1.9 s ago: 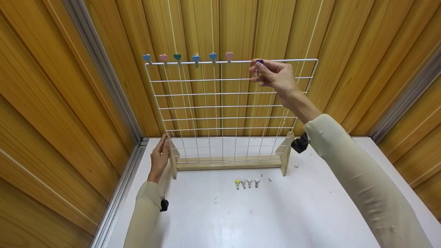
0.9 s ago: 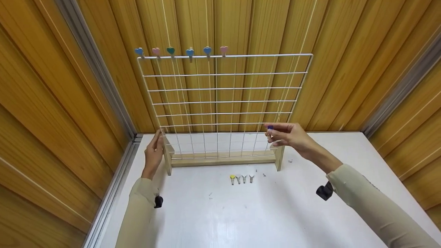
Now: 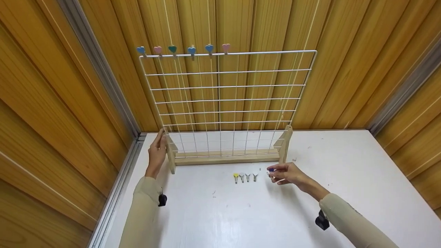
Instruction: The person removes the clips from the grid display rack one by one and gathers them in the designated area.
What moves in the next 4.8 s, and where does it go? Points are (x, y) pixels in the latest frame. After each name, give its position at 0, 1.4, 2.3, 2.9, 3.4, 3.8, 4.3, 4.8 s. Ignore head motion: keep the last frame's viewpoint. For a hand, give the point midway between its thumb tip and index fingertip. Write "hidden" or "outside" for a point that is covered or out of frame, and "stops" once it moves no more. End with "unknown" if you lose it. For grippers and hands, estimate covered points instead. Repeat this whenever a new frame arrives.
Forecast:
dark blue heart clip: (271, 172) (261, 174) stops
right hand: (272, 174) (264, 176) (265, 162) (262, 128) (254, 104) (247, 77) (237, 55) (228, 54)

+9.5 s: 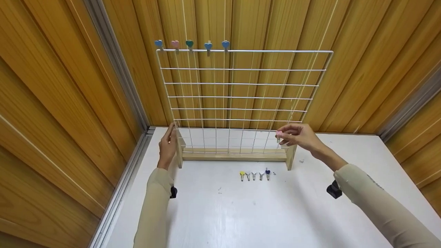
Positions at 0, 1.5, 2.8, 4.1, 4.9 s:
pink heart clip: (279, 136) (283, 180) (275, 174) stops
right hand: (282, 137) (285, 179) (277, 174) (279, 122) (244, 51)

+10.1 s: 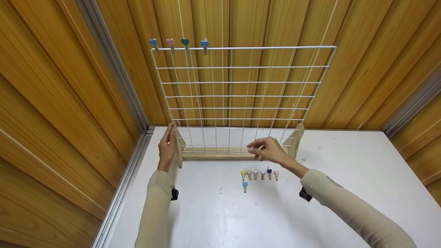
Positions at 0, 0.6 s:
right hand: (252, 152) (233, 94)

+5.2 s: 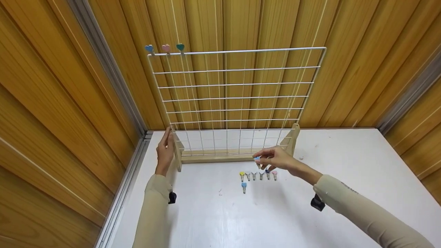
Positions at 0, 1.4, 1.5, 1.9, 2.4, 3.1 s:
light blue heart clip: (257, 161) (251, 188) stops
right hand: (259, 162) (254, 189) (253, 189) (253, 186) (260, 162) (235, 120)

